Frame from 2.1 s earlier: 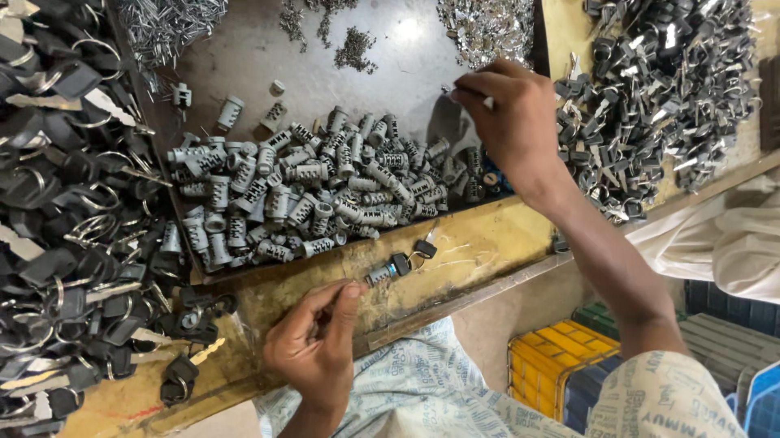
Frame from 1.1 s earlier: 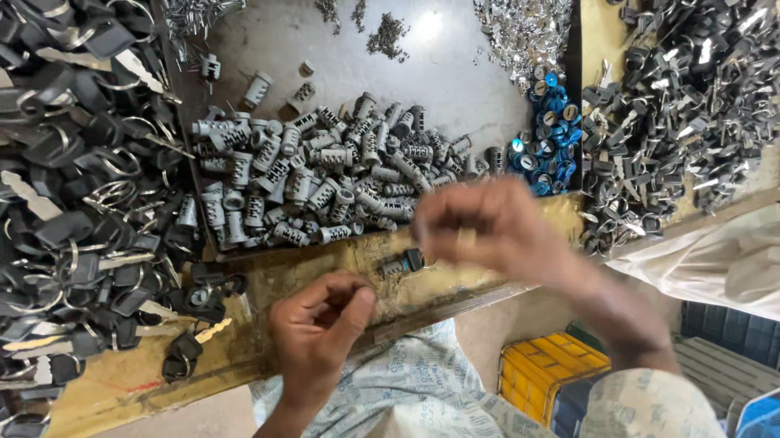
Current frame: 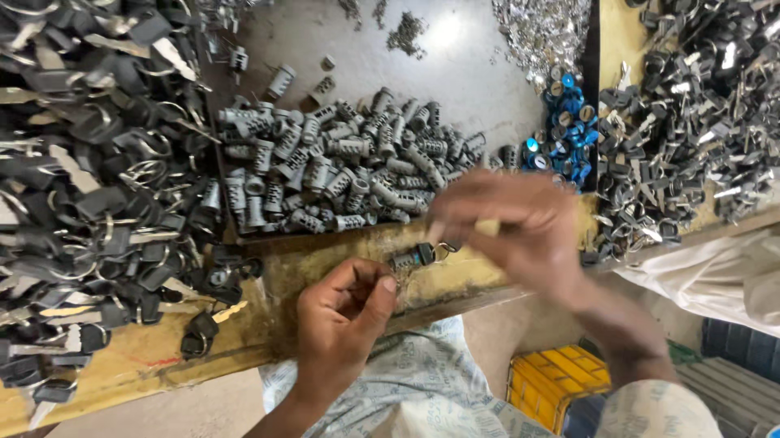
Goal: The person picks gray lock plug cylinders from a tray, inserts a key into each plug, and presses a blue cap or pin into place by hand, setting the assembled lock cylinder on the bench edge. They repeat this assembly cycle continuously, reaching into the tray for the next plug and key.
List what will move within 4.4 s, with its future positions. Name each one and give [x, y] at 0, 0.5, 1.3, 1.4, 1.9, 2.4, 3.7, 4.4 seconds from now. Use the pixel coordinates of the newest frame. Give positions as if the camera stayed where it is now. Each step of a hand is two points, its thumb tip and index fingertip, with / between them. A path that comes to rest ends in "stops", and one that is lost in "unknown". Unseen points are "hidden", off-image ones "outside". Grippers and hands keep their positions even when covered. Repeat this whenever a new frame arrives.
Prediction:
gray lock plug: [280, 82] [280, 82] [280, 82] [280, 82] [280, 82] [280, 82] hidden [409, 274]
left hand: [389, 281]/[392, 287] [374, 265]/[378, 263] [364, 267]/[370, 270] [355, 271]/[365, 274] [378, 282]/[393, 279] [381, 287]/[393, 283] [378, 271]/[386, 279] [380, 275]/[388, 297]

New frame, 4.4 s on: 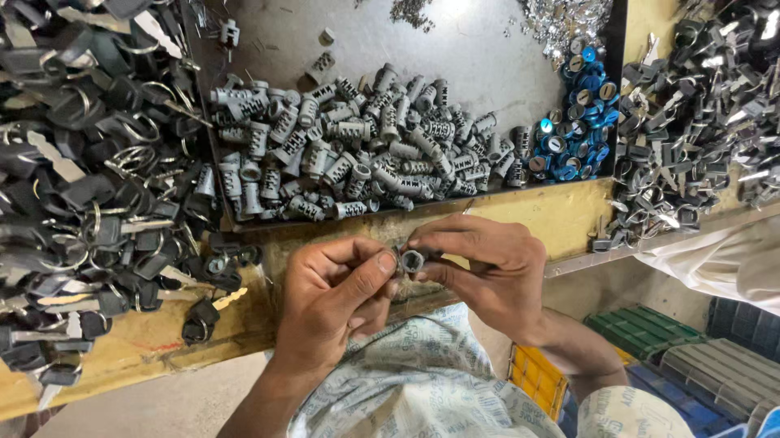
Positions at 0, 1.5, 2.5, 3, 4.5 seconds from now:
gray lock plug: [412, 260] [390, 268] [362, 271] [374, 273] [404, 290]
blue lock cap: hidden hidden [490, 73] [493, 73] [402, 286]
left hand: [382, 260]/[391, 283] [382, 262]/[379, 261] [361, 271]/[352, 261] [369, 266]/[366, 262] [411, 294]/[416, 282]
right hand: [418, 270]/[420, 242] [396, 306]/[408, 268] [535, 73]/[527, 58] [504, 83]/[507, 63] [414, 294]/[412, 277]

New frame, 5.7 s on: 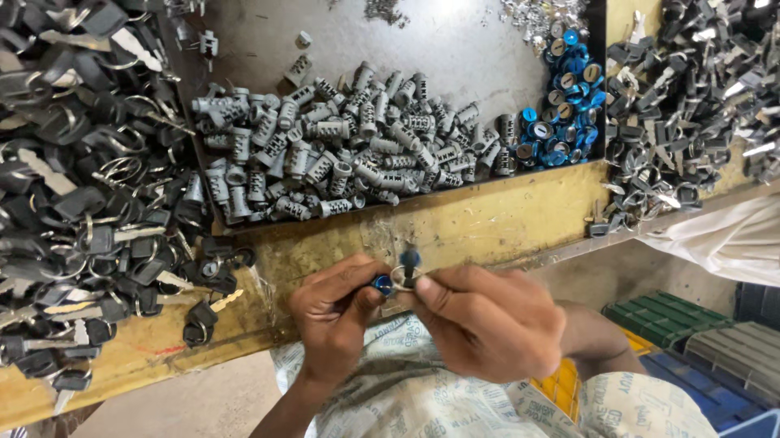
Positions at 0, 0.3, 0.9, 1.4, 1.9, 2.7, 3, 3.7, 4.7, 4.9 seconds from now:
left hand: [381, 289]/[392, 273] [389, 289]/[395, 298] [384, 287]/[387, 270] [380, 294]/[392, 276] [391, 259]/[402, 273] [399, 253]/[411, 270] [401, 237]/[415, 252] [395, 244]/[408, 249] [399, 246]/[403, 246] [389, 249]/[398, 250]
right hand: [411, 282]/[437, 282] [410, 286]/[424, 284] [409, 293]/[433, 295] [408, 288]/[423, 291] outside outside/[495, 7] [501, 28]/[504, 24] [456, 224]/[496, 228] [460, 9]/outside outside

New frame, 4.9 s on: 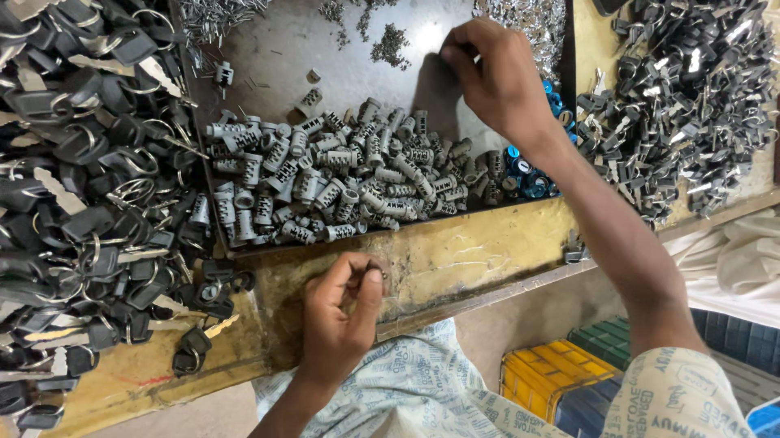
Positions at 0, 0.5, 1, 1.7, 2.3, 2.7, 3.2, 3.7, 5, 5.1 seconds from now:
left hand: [377, 275]/[385, 276] [410, 277]/[415, 276] [413, 268]/[408, 268] [365, 262]/[372, 269] [375, 258]/[377, 260] [363, 271]/[376, 274] [379, 290]/[395, 283] [375, 289]/[392, 283] [387, 284]/[391, 287] [386, 280]/[390, 285]
right hand: [449, 50]/[449, 48] [447, 258]/[433, 276] [439, 253]/[427, 266] [401, 103]/[400, 102] [301, 36]/[282, 27] [392, 279]/[404, 256] [407, 289]/[425, 285] [402, 287]/[419, 282] [490, 131]/[480, 95] [485, 127]/[477, 107]

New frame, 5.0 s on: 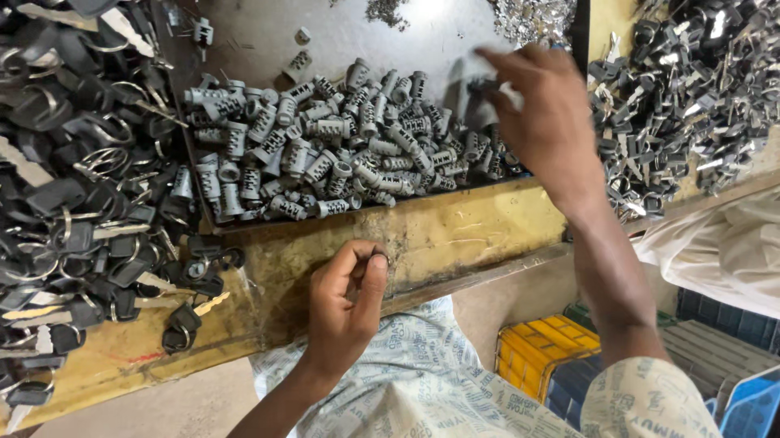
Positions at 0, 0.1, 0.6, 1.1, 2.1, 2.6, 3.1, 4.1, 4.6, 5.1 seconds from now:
gray lock plug: hidden hidden [419, 268] [407, 267] [390, 268] [375, 252] [372, 252] [383, 262] [388, 268] [389, 279]
pair of black keys on a ring: [569, 234] [569, 234] [569, 234] [569, 234] [569, 234] [569, 234] [569, 234] [569, 234] [558, 222] [517, 256]
left hand: [384, 261]/[387, 264] [382, 257]/[386, 262] [390, 267]/[405, 283] [385, 269]/[386, 273] [374, 255]/[377, 251] [365, 242]/[363, 237] [361, 245]/[361, 239] [424, 323]/[430, 318] [384, 261]/[377, 247] [385, 276]/[384, 259]
right hand: [495, 101]/[485, 60] [490, 97]/[481, 74] [424, 271]/[430, 253] [405, 273]/[416, 251] [420, 275]/[421, 262] [504, 70]/[499, 68] [489, 70]/[482, 60] [404, 323]/[430, 318] [546, 227]/[560, 207] [519, 244]/[495, 251]

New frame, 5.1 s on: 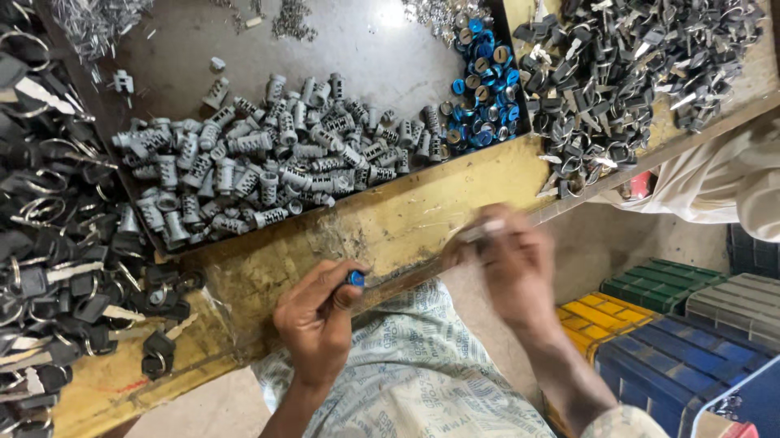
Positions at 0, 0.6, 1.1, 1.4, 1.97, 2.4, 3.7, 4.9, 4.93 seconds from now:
gray lock plug: [355, 281] [345, 289] [349, 276] [351, 269] [355, 255] stops
blue lock cap: [356, 277] [347, 287] [372, 269] [386, 260] [368, 249] stops
pair of black keys on a ring: [483, 236] [389, 276] [397, 254] [401, 243] [378, 231] stops
left hand: [361, 280]/[361, 264] [347, 290]/[349, 279] [350, 315]/[354, 287] [381, 277]/[378, 254] [343, 268]/[342, 256] [360, 300]/[372, 300] [340, 280]/[348, 278] [344, 282]/[351, 279] [348, 283]/[353, 282]
right hand: [489, 224]/[467, 236] [380, 282]/[396, 277] [370, 289]/[378, 291] [437, 208]/[422, 198] [383, 96]/[387, 93] [379, 293]/[369, 287] [378, 51]/[350, 41] [384, 166]/[380, 175] [385, 195]/[380, 200]

